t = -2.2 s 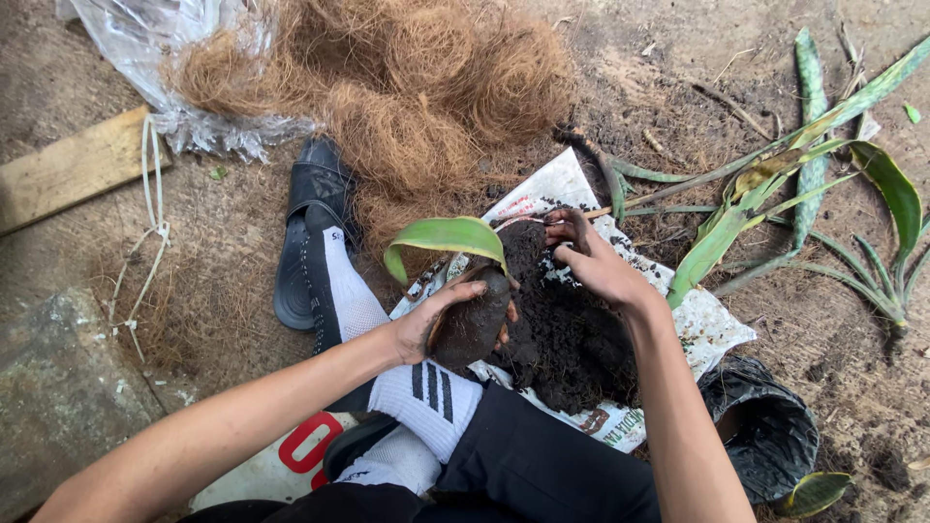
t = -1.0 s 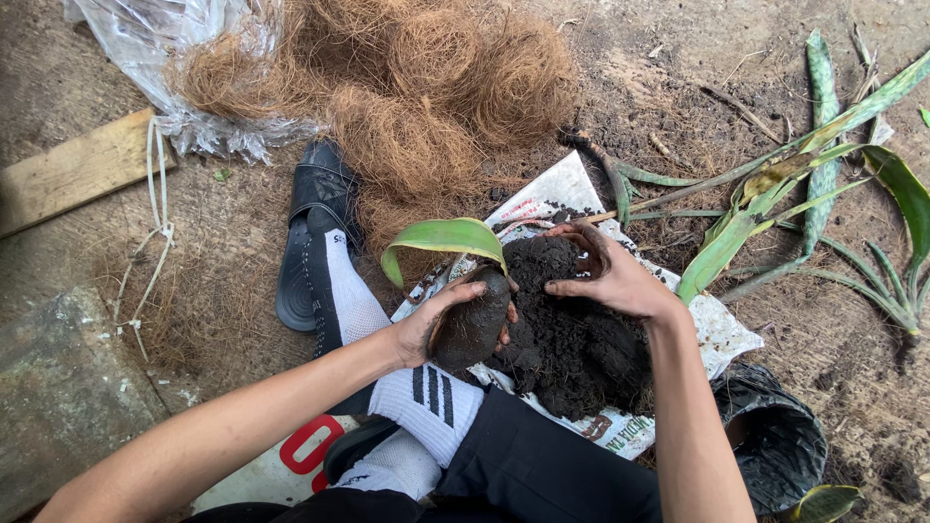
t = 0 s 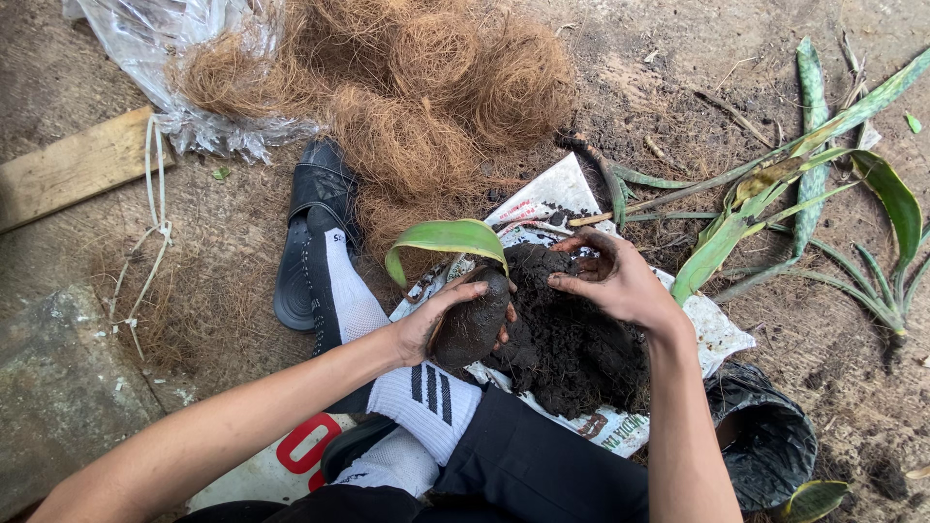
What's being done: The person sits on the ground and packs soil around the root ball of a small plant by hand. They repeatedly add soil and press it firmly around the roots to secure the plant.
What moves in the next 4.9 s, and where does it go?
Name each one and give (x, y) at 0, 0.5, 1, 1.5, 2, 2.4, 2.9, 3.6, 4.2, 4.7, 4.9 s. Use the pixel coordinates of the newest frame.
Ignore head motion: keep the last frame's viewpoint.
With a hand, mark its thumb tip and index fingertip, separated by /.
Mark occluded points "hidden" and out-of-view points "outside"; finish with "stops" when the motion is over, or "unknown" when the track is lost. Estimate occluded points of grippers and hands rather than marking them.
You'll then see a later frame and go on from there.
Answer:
right hand: (553, 284)/(560, 252) (568, 265)/(562, 244) (557, 287)/(560, 251) (558, 297)/(564, 256) (573, 294)/(572, 273) (571, 300)/(575, 262) (577, 289)/(577, 262) (565, 313)/(576, 259) (564, 301)/(575, 254) (570, 330)/(579, 263) (564, 319)/(573, 261)

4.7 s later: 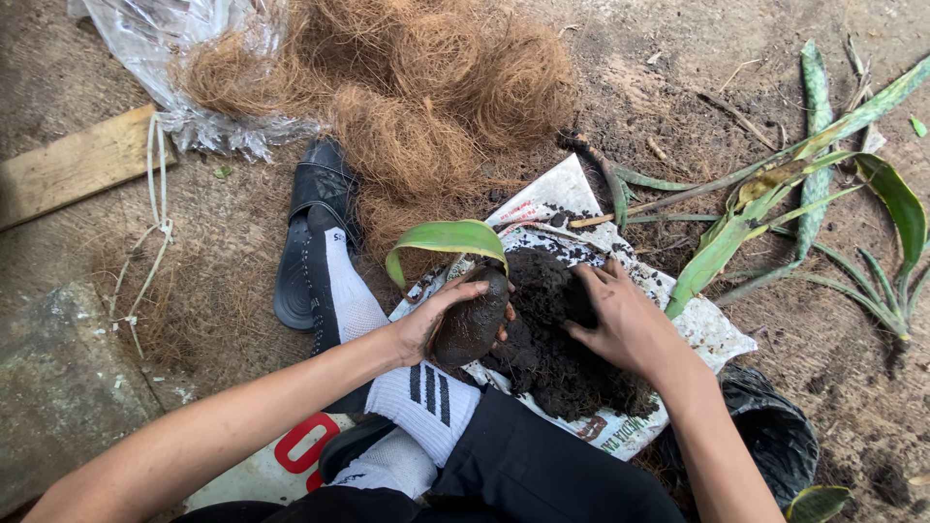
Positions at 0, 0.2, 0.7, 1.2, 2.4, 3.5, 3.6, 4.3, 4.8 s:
clump of dark soil: (580, 304) (572, 303) (579, 305) (580, 305) (597, 321) (610, 363) (606, 376) (611, 374) (578, 358)
right hand: (570, 332)/(580, 265) (564, 320)/(574, 263) (569, 325)/(584, 273) (571, 317)/(579, 279) (579, 335)/(602, 287) (614, 355)/(614, 330) (632, 352)/(617, 355) (646, 339)/(613, 361) (597, 347)/(584, 320)

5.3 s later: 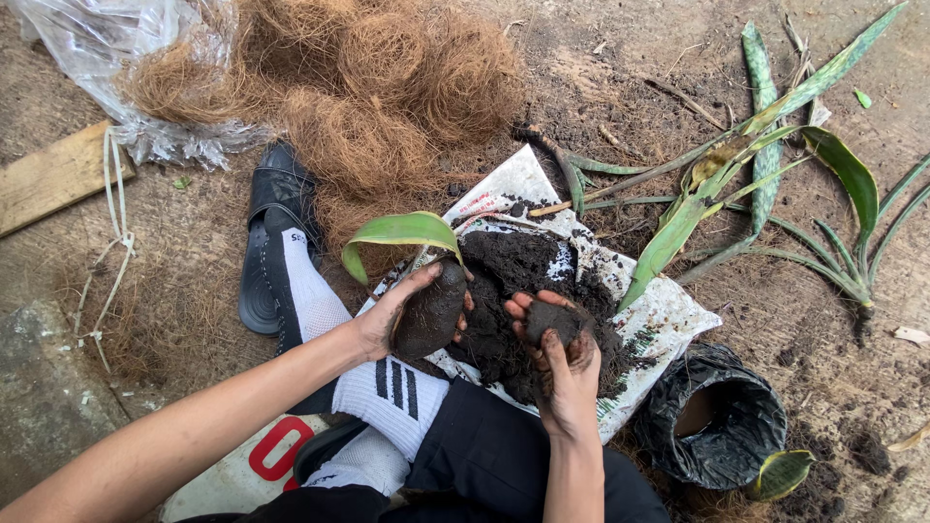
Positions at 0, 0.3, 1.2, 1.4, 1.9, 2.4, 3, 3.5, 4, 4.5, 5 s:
clump of dark soil: (552, 323) (540, 333) (538, 331) (539, 338) (537, 322) (546, 333) (543, 334) (540, 343) (544, 346) (548, 341) (553, 334)
right hand: (545, 329)/(541, 297) (536, 330)/(531, 308) (546, 323)/(530, 307) (547, 325)/(531, 311) (568, 319)/(541, 290) (542, 335)/(546, 311) (535, 326)/(542, 302) (528, 332)/(524, 315) (521, 339)/(523, 320) (548, 325)/(539, 312) (544, 328)/(546, 301)

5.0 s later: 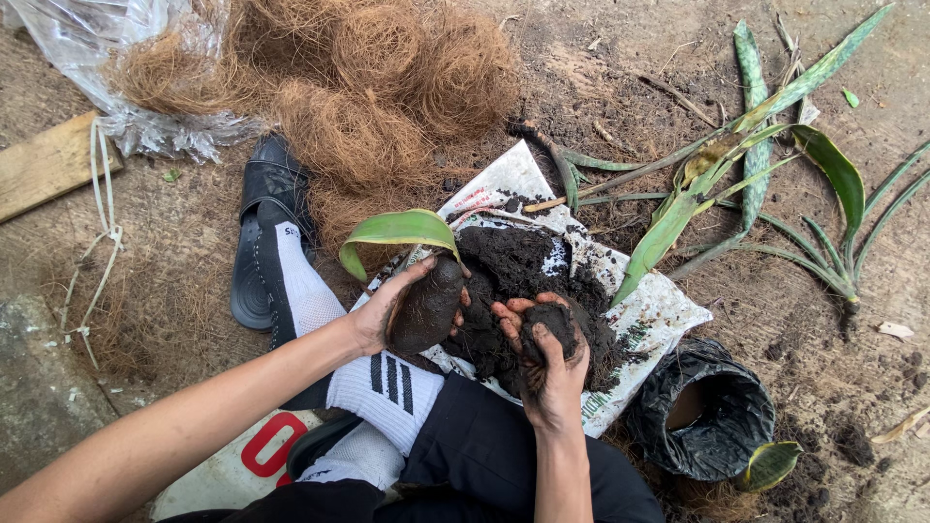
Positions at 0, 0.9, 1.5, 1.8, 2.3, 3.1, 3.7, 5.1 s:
clump of dark soil: (546, 328) (540, 337) (529, 333) (527, 327) (534, 327) (526, 332) (521, 320) (520, 331)
right hand: (538, 323)/(540, 296) (531, 325)/(523, 311) (539, 315)/(525, 302) (534, 317)/(526, 295) (530, 320)/(521, 292) (521, 316)/(511, 302) (518, 319)/(516, 280) (525, 316)/(502, 304)

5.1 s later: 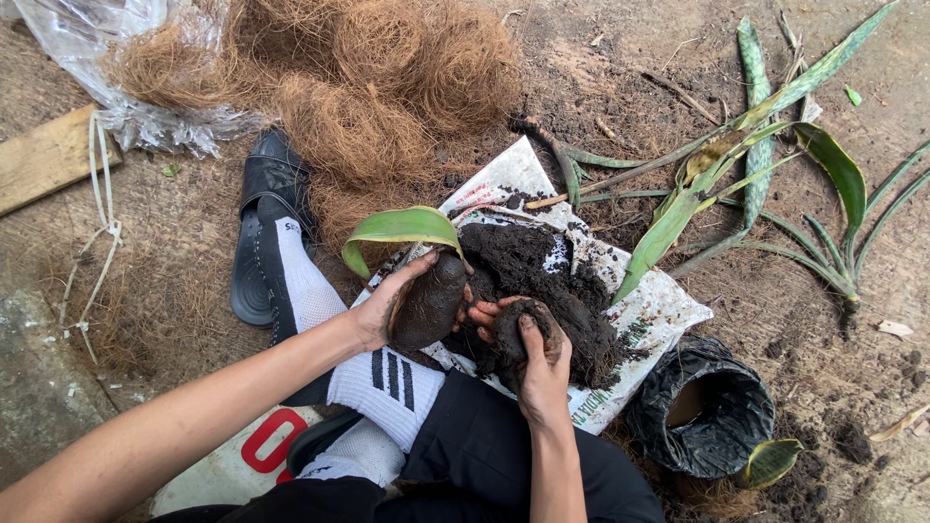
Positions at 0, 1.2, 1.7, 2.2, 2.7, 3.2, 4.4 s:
right hand: (526, 313)/(504, 301) (524, 314)/(520, 307) (513, 317)/(520, 308) (504, 323)/(516, 300) (536, 308)/(518, 300) (534, 308)/(524, 296) (529, 302)/(507, 293)

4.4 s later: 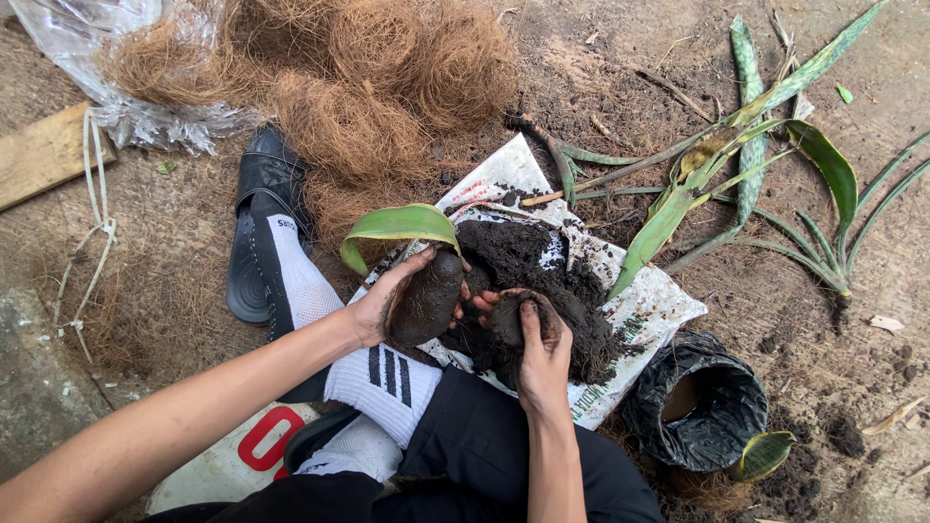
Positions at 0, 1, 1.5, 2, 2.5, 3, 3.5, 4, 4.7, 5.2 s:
clump of dark soil: (519, 320) (548, 310) (542, 308) (532, 313) (550, 325) (551, 328) (546, 326) (534, 315) stops
right hand: (525, 298)/(503, 290) (541, 301)/(546, 270) (537, 302)/(527, 277) (542, 305)/(520, 286) (529, 320)/(534, 302) (528, 316)/(532, 303) (543, 306)/(534, 294) (545, 302)/(539, 275) (525, 304)/(522, 287) (522, 304)/(518, 292)

